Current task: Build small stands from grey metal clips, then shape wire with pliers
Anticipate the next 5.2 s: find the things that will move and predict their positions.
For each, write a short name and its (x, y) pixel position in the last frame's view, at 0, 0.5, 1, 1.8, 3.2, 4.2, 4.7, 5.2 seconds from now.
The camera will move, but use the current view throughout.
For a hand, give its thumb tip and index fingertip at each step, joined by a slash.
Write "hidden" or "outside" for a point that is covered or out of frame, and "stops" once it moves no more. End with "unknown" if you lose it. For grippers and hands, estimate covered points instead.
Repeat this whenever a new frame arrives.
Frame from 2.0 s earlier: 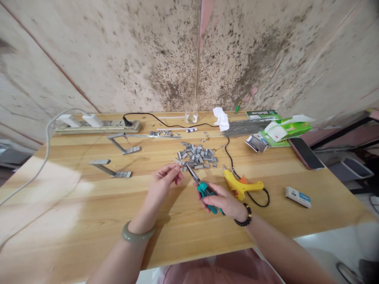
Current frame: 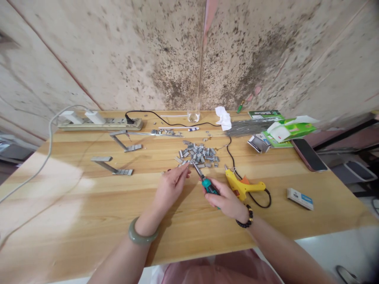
small piece of silver wire: (191, 163) (185, 166) (183, 169) (185, 165) stops
left hand: (189, 174)/(191, 164) (185, 168)/(187, 174) (183, 170)/(185, 175) (183, 169)/(186, 171) (181, 171)/(187, 167) (177, 171)/(186, 165) (179, 173)/(191, 167) (180, 168)/(186, 167)
right hand: (206, 196)/(201, 188) (204, 199)/(197, 184) (203, 201)/(196, 184) (204, 197)/(198, 185) (211, 197)/(201, 189) (210, 198)/(199, 189) (213, 193)/(201, 189) (209, 201)/(198, 188)

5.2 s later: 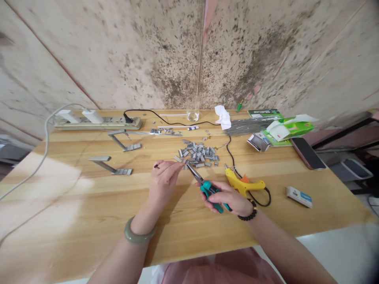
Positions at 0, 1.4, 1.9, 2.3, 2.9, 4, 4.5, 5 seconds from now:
left hand: (180, 167)/(186, 166) (184, 166)/(187, 167) (185, 169)/(188, 169) (185, 170)/(188, 168) (182, 166)/(188, 165) (186, 167)/(188, 170) (187, 172)/(191, 169) (188, 171)/(190, 170)

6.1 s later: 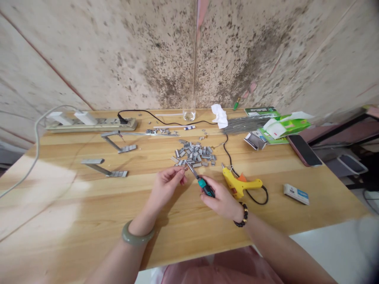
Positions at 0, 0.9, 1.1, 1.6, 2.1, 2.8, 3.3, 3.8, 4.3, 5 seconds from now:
left hand: (185, 172)/(187, 172) (183, 172)/(186, 168) (181, 169)/(183, 167) (183, 168)/(186, 169) (182, 168)/(184, 166) (175, 170)/(184, 165) (176, 170)/(182, 166) (175, 165)/(176, 169) (176, 166)/(178, 171) (173, 170)/(183, 165)
right hand: (201, 196)/(195, 182) (201, 195)/(195, 181) (202, 196)/(196, 186) (200, 199)/(194, 187) (201, 197)/(195, 191) (202, 200)/(193, 188) (202, 199)/(193, 186) (202, 200)/(192, 186) (201, 201)/(192, 187) (207, 197)/(196, 187)

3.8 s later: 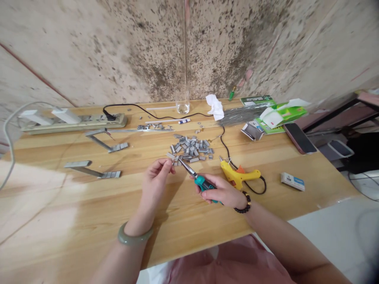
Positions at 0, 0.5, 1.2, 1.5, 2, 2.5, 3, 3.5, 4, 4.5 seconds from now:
small piece of silver wire: (175, 161) (176, 160) (179, 160) (180, 163) (182, 166) (182, 166) (181, 165) (181, 165) (181, 164) (178, 162)
left hand: (170, 162)/(172, 166) (172, 163)/(174, 168) (169, 168)/(179, 161) (171, 169)/(181, 163) (175, 171)/(186, 168) (173, 171)/(183, 168) (171, 169)/(181, 166) (173, 170)/(182, 167) (173, 169)/(181, 167) (173, 167)/(174, 171)
right hand: (201, 196)/(190, 183) (200, 197)/(190, 183) (206, 193)/(194, 183) (210, 189)/(196, 185) (214, 182)/(199, 185) (213, 183)/(198, 184) (213, 182)/(198, 185) (213, 183)/(199, 185) (211, 186)/(198, 184) (203, 196)/(197, 189)

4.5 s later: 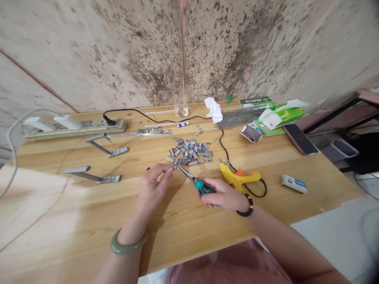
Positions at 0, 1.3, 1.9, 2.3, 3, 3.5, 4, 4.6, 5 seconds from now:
left hand: (171, 171)/(173, 175) (167, 171)/(169, 170) (168, 172)/(173, 169) (170, 172)/(176, 170) (169, 172)/(171, 175) (170, 171)/(167, 181) (173, 173)/(175, 178) (170, 170)/(173, 172) (173, 174)/(177, 170)
right hand: (201, 200)/(196, 193) (200, 198)/(191, 176) (201, 201)/(191, 183) (201, 202)/(193, 189) (200, 201)/(189, 181) (201, 200)/(189, 180) (201, 197)/(190, 178) (202, 196)/(191, 177) (202, 195)/(192, 175)

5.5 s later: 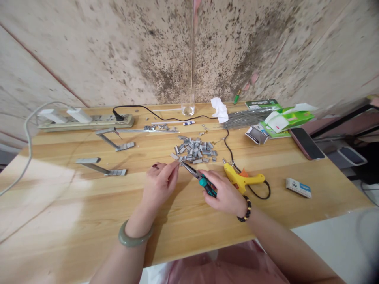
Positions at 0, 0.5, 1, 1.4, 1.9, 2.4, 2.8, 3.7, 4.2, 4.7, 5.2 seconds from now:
small piece of silver wire: (181, 161) (182, 161) (182, 162) (182, 162) (179, 166) (176, 172) (179, 162) (180, 161) (181, 163) (179, 166) (179, 165)
left hand: (177, 170)/(181, 164) (179, 170)/(183, 165) (179, 170)/(182, 166) (180, 169)/(182, 167) (178, 170)/(180, 177) (173, 173)/(176, 179) (174, 169)/(177, 170) (177, 170)/(179, 167) (179, 171)/(182, 169) (176, 169)/(180, 174) (175, 169)/(180, 171)

